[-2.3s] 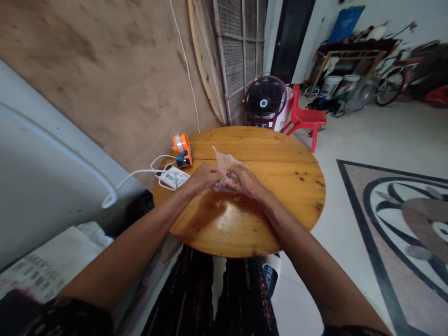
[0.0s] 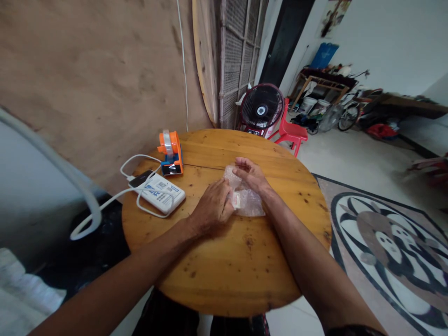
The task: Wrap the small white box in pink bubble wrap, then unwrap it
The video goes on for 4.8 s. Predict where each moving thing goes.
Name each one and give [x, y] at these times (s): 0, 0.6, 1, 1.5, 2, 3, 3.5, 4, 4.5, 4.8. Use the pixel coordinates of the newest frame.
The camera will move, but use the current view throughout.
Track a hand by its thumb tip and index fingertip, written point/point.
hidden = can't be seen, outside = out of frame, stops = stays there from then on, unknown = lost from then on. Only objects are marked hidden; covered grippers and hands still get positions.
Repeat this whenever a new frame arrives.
pink bubble wrap sheet: [244, 194] [243, 198] [244, 198] [243, 193] [242, 188] [229, 182] [227, 183] [226, 181] stops
left hand: [229, 201]/[233, 199] [229, 200]/[234, 197] [229, 202]/[237, 189] [230, 202]/[235, 189] [230, 201]/[234, 194] [231, 199]/[235, 194] [226, 199]/[232, 179] [227, 197]/[224, 198] [229, 198]/[226, 196] [229, 198]/[233, 191]
right hand: [233, 170]/[235, 161] [233, 173]/[230, 165] [233, 171]/[230, 164] [240, 164]/[241, 160] [251, 199]/[257, 199] [231, 191]/[235, 199] [232, 205]/[228, 198] stops

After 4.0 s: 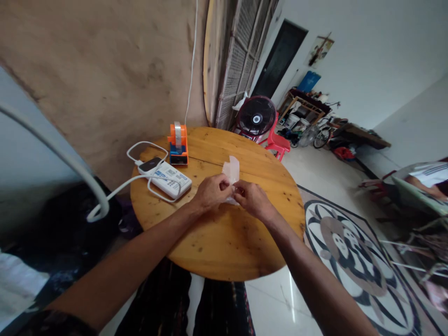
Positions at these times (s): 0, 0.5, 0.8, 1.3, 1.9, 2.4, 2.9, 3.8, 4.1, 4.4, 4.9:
pink bubble wrap sheet: [231, 175] [231, 174] [233, 173] [233, 177] [232, 172] [237, 174] [234, 175] [233, 193] stops
left hand: [231, 187]/[228, 189] [232, 189]/[229, 187] [233, 189]/[236, 183] [231, 189]/[235, 184] [232, 188]/[235, 188] [230, 187]/[234, 186] [230, 188]/[231, 184] [230, 191]/[232, 185] stops
right hand: [236, 195]/[231, 191] [234, 196]/[231, 189] [235, 193]/[233, 189] [234, 170]/[237, 179] [229, 173]/[232, 176] [233, 178]/[234, 180] [234, 178]/[232, 180] [237, 190]/[233, 186] [242, 200]/[240, 188] [241, 204]/[239, 187] [237, 201]/[228, 199]

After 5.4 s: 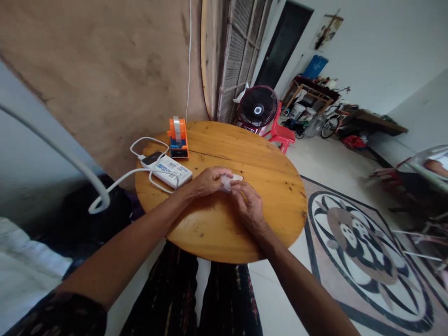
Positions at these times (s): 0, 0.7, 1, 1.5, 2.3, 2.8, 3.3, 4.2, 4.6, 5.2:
right hand: [234, 191]/[230, 191] [232, 195]/[226, 194] [239, 186]/[234, 185] [237, 176]/[232, 176] [235, 177]/[230, 175] [235, 177]/[227, 176] [236, 178]/[230, 177] [241, 185]/[229, 179] [240, 185]/[228, 179] [231, 188]/[235, 167]

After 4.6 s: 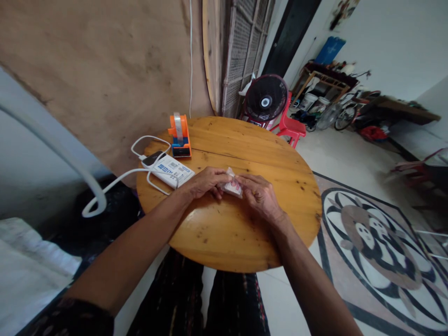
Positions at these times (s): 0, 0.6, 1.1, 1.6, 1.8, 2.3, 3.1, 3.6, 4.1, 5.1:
left hand: [234, 179]/[233, 183] [234, 178]/[234, 177] [233, 178]/[234, 178] [234, 180]/[235, 173] [233, 178]/[232, 171] [231, 180]/[231, 178] [232, 181]/[236, 174] [231, 180]/[238, 177] [228, 178]/[230, 164] [223, 187]/[230, 169]
right hand: [246, 187]/[232, 180] [236, 190]/[240, 167] [232, 194]/[238, 169] [234, 194]/[239, 171] [235, 191]/[238, 177] [235, 191]/[235, 184] [235, 190]/[235, 181] [235, 190]/[235, 181] [235, 194]/[238, 171] [242, 199]/[242, 170]

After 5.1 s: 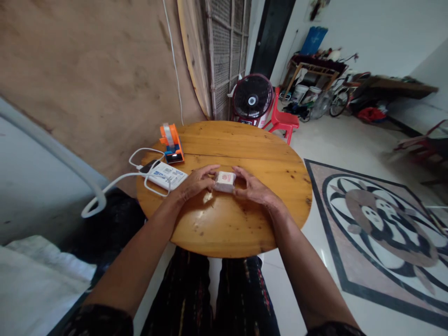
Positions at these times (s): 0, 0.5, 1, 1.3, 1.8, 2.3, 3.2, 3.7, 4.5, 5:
left hand: [214, 184]/[220, 167] [214, 186]/[220, 165] [211, 184]/[218, 163] [207, 177]/[214, 167] [211, 175]/[218, 169] [210, 175]/[218, 170] stops
right hand: [233, 193]/[231, 167] [233, 191]/[230, 169] [244, 181]/[240, 165] [249, 176]/[243, 171] stops

